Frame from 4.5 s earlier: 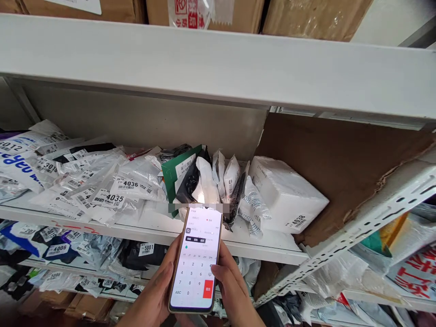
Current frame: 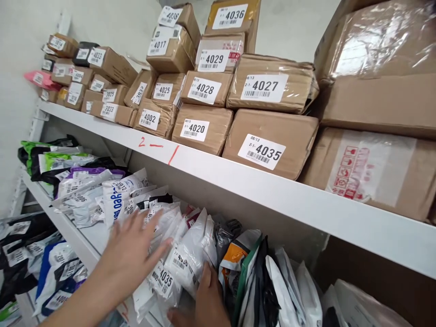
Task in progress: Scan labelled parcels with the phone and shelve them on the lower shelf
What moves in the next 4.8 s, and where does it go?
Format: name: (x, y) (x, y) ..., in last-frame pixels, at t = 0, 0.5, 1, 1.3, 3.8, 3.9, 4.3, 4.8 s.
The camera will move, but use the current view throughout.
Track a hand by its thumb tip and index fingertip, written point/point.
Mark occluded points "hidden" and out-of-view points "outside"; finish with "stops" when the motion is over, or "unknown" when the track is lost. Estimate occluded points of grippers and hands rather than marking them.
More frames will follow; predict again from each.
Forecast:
magenta mailer bag: (193, 216) (193, 216) (195, 213) (196, 211) hidden hidden hidden (199, 266)
white padded mailer: (208, 241) (207, 237) (206, 236) (205, 236) (203, 243) (205, 241) (226, 246) (230, 249)
left hand: (167, 238)/(161, 213) (143, 267)/(141, 236) (193, 225)/(193, 219) (194, 223)/(193, 218) unknown
right hand: (175, 311)/(202, 262) (174, 305)/(193, 252) (171, 299)/(201, 245) (185, 265)/(201, 243) (182, 276)/(213, 243) (196, 269)/(219, 240) (222, 275)/(232, 242) (230, 271)/(237, 249)

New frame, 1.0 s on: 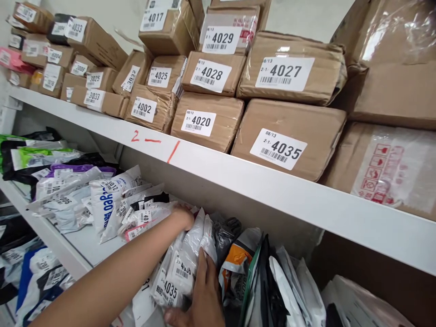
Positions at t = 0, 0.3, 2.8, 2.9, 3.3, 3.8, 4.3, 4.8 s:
clear bag labelled 4035: (168, 287) (168, 285) (165, 283) (165, 283) (165, 283) (165, 283) (165, 283) (148, 282)
white bag labelled 4036: (189, 259) (189, 260) (184, 250) (184, 250) (184, 250) (184, 250) (184, 250) (171, 264)
magenta mailer bag: (194, 213) (194, 211) hidden hidden hidden (201, 273) (197, 289) (197, 289)
white padded mailer: (206, 238) (206, 238) (202, 245) (205, 243) (227, 247) (232, 250) (214, 258) (221, 253)
right hand: (170, 308)/(201, 248) (185, 270)/(201, 245) (182, 282)/(213, 244) (196, 274)/(220, 242) (224, 279)/(234, 243) (233, 275)/(238, 250) (215, 293)/(219, 255) (214, 281)/(217, 252)

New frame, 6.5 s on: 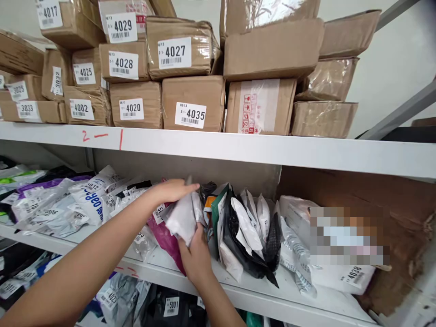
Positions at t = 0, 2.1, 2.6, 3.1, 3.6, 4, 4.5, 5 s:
white padded mailer: (183, 217) (167, 215) stops
small white mailer: (198, 209) (187, 234) (186, 230) (183, 237) (190, 241) stops
dark grey plastic parcel: (207, 193) (205, 200) (205, 199) (205, 201) (204, 207) (205, 210) (206, 201) (206, 202)
orange and grey bag: (211, 205) (211, 205) (211, 205) (211, 205) (211, 205) (211, 205) (222, 216) (220, 217)
right hand: (184, 237)/(196, 222) (189, 233)/(200, 219) (192, 242)/(192, 224) (187, 235)/(188, 217) (195, 248)/(197, 229) (197, 253)/(201, 239) (192, 240)/(194, 224) (215, 268)/(209, 252)

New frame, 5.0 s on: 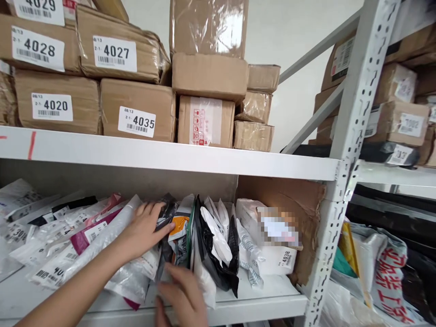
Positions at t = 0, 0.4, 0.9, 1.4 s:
green flat mailer: (191, 232) (191, 232) (191, 220) (192, 213)
black and white mailers: (215, 240) (211, 233) (207, 226) (207, 216)
left hand: (174, 220)/(169, 208) (180, 227)/(185, 211) (174, 220)/(183, 213) (230, 216)/(226, 211)
right hand: (170, 287)/(163, 271) (196, 261)/(213, 233) (192, 257)/(206, 224) (230, 256)/(241, 238)

